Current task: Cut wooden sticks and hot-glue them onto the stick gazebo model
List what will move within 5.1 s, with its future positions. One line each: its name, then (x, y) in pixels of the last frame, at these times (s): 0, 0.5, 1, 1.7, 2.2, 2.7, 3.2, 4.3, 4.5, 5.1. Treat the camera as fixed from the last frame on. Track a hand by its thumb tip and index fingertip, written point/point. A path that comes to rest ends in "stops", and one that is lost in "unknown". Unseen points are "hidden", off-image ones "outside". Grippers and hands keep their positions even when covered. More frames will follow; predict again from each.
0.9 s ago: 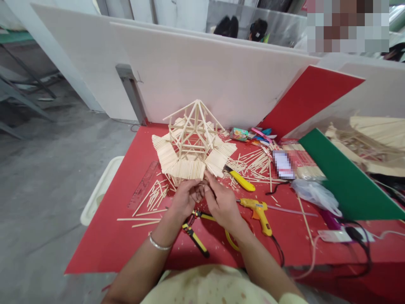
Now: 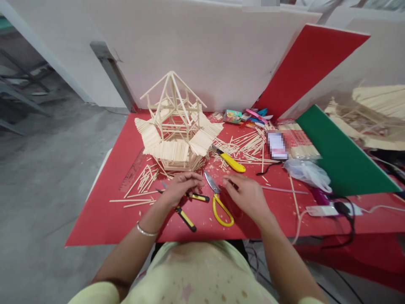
short wooden stick: hidden hidden hidden (205, 171) (193, 174) (189, 156) (188, 151) (190, 159) (195, 171) (203, 183)
left hand: (200, 182)/(202, 180) (198, 191)/(198, 190) (197, 189)/(198, 187) (199, 179)/(199, 177) (193, 171)/(192, 172) (186, 157)/(181, 170) (187, 154)/(187, 161) (192, 166)/(190, 172) (196, 173)/(195, 176) (205, 185)/(204, 185)
right hand: (226, 180)/(222, 176) (208, 146)/(211, 144) (211, 146)/(213, 144) (203, 175)/(202, 172) (194, 181)/(192, 185) (188, 163)/(186, 166) (186, 162)/(185, 164) (192, 173)/(188, 172) (198, 183)/(194, 183) (229, 212)/(229, 191)

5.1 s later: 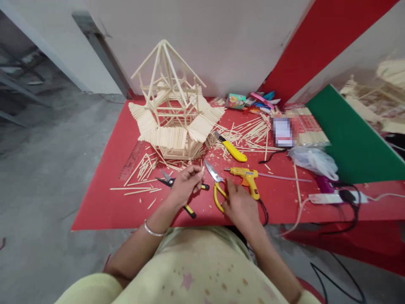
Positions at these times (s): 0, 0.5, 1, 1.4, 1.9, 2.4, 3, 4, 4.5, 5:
short wooden stick: (202, 171) (209, 179) (207, 183) (206, 190) (200, 195) (203, 198) (200, 195) (202, 193) stops
scissors with yellow and red handles: (219, 184) (230, 201) (223, 204) (221, 214) (217, 217) (218, 222) (218, 217) (219, 215) (215, 217) (217, 217)
left hand: (205, 173)/(203, 173) (210, 182)/(210, 181) (209, 188)/(213, 188) (207, 195)/(212, 197) (207, 201)/(206, 207) (206, 203)/(204, 207) (207, 199)/(207, 205) (204, 195)/(204, 201) stops
right hand: (229, 200)/(230, 179) (224, 206)/(227, 190) (218, 207)/(219, 191) (222, 214)/(215, 202) (221, 221)/(213, 210) (219, 224)/(215, 219) (221, 219)/(215, 206) (221, 219)/(215, 208) (218, 219)/(212, 212) (217, 221)/(212, 215)

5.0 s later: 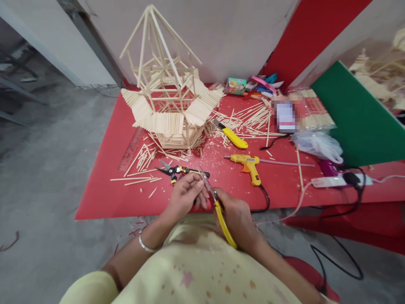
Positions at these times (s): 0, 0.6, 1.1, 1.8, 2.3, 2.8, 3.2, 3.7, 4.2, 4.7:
short wooden stick: (202, 178) (200, 179) (199, 177) (199, 177) (197, 177) (197, 177) (198, 176) (201, 175) (189, 159) (184, 137)
scissors with yellow and red handles: (216, 202) (215, 202) (214, 200) (212, 200) (211, 198) (211, 198) (210, 198) (214, 198) (213, 177) (195, 169)
left hand: (204, 182)/(203, 186) (202, 183)/(202, 187) (201, 179)/(202, 184) (201, 177)/(201, 183) (201, 177)/(202, 182) (201, 178)/(202, 183) (202, 178)/(202, 183) (201, 178)/(201, 182) (190, 158)/(189, 161) (182, 136)/(185, 142)
right hand: (217, 206)/(212, 200) (217, 206)/(212, 201) (217, 204)/(211, 196) (214, 204)/(210, 197) (214, 202)/(209, 192) (214, 202)/(209, 191) (214, 202)/(208, 194) (215, 198)/(213, 191) (217, 183)/(218, 179) (184, 147)/(180, 149)

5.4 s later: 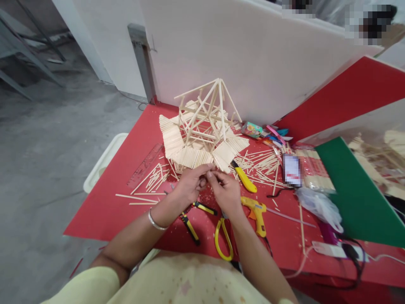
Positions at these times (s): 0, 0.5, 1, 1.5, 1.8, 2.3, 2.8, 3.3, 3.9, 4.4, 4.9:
short wooden stick: (213, 165) (211, 167) (211, 168) (211, 180) (212, 194) (215, 200) (220, 204) (220, 204) (219, 204) (216, 206) (214, 203)
scissors with yellow and red handles: (223, 220) (223, 220) (223, 220) (223, 220) (227, 220) (234, 224) (240, 236) (235, 231) (231, 230) (226, 231) (229, 223)
left hand: (212, 165)/(212, 170) (213, 166)/(210, 170) (213, 167)/(211, 171) (213, 184)/(211, 189) (213, 197)/(211, 195) (217, 204)/(215, 199) (223, 212)/(223, 215) (221, 210)/(224, 212) (220, 211)/(223, 214) (218, 212)/(220, 217) (217, 202)/(213, 201)
right hand: (209, 174)/(203, 176) (208, 177)/(205, 172) (209, 177)/(206, 173) (223, 204)/(220, 197) (237, 239)/(235, 218) (236, 241)/(239, 220) (228, 233)/(233, 215) (225, 231)/(229, 213) (224, 232)/(227, 214) (222, 231)/(223, 219) (228, 230)/(236, 219)

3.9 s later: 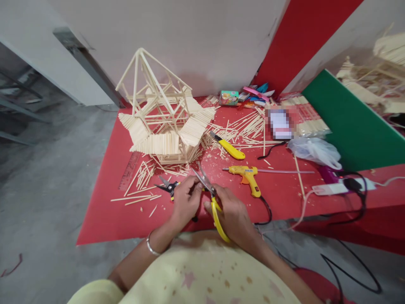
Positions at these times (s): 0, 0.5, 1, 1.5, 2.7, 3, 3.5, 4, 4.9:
short wooden stick: (199, 179) (198, 182) (193, 180) (186, 169) (180, 146) stops
scissors with yellow and red handles: (213, 198) (213, 201) (220, 194) (211, 194) stops
left hand: (200, 185)/(205, 187) (200, 187)/(203, 191) (194, 177)/(193, 178) (186, 165)/(185, 170) (178, 144)/(181, 149) stops
right hand: (210, 202)/(211, 186) (209, 203)/(211, 192) (220, 200)/(227, 188) (200, 181)/(201, 184) (178, 154)/(176, 156) (179, 155)/(177, 154) (179, 156)/(177, 154) (179, 155)/(177, 152) (229, 171)/(229, 167)

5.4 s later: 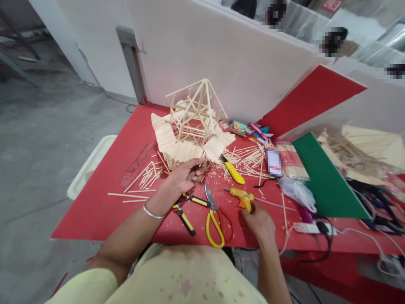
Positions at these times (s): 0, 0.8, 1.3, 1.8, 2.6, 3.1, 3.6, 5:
yellow hot glue gun: (244, 198) (246, 149) (225, 141) (221, 140) (218, 144) (216, 149) (216, 150) (221, 145)
left hand: (205, 162)/(204, 163) (203, 168)/(202, 173) (202, 168)/(200, 174) (202, 167)/(200, 175) (203, 170)/(202, 174) stops
right hand: (245, 208)/(249, 204) (238, 161)/(257, 161) (231, 154)/(242, 146) (229, 152)/(238, 144) (229, 156)/(236, 146) (228, 160)/(235, 152) (229, 161)/(235, 154) (232, 155)/(239, 154)

